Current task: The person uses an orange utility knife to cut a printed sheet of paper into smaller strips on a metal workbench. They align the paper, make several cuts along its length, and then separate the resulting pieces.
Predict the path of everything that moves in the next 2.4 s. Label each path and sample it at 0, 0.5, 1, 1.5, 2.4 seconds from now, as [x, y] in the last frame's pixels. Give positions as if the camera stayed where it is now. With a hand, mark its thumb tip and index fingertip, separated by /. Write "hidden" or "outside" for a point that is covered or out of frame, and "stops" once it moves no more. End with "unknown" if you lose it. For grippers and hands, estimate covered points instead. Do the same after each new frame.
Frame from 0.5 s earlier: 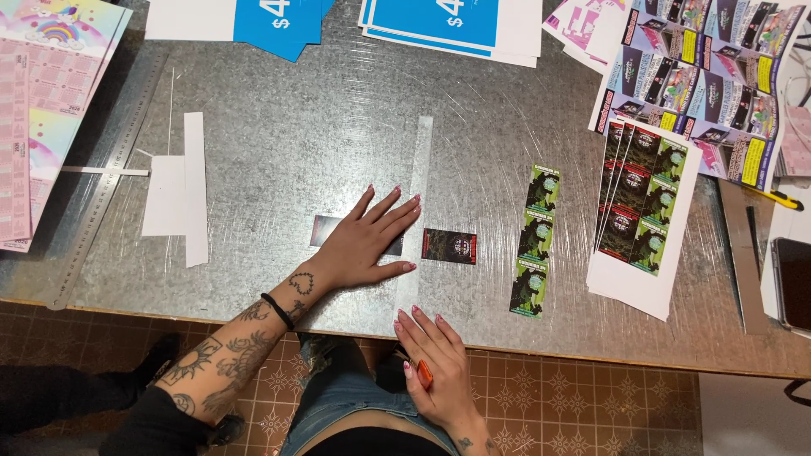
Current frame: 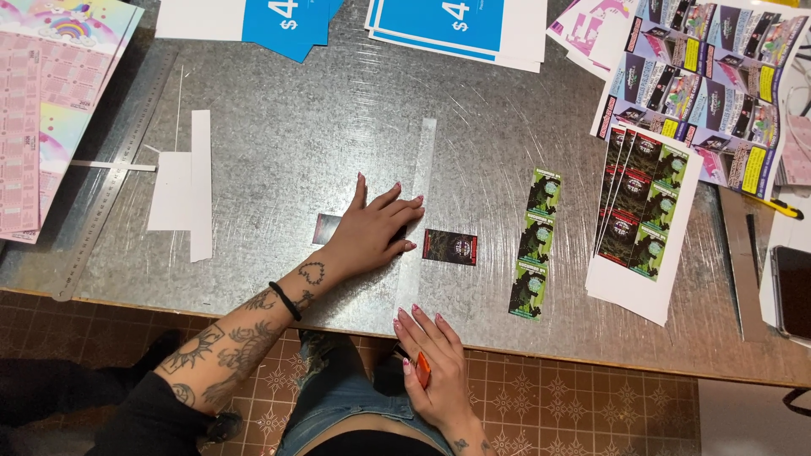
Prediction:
orange utility knife: [422, 369] [460, 283] [439, 250] [432, 247] [717, 305]
left hand: [415, 244]/[421, 211] [413, 253]/[429, 173] stops
right hand: [407, 361]/[393, 323] [467, 307]/[457, 322] [440, 279]/[450, 248] [425, 278]/[433, 247] [694, 309]/[720, 330]

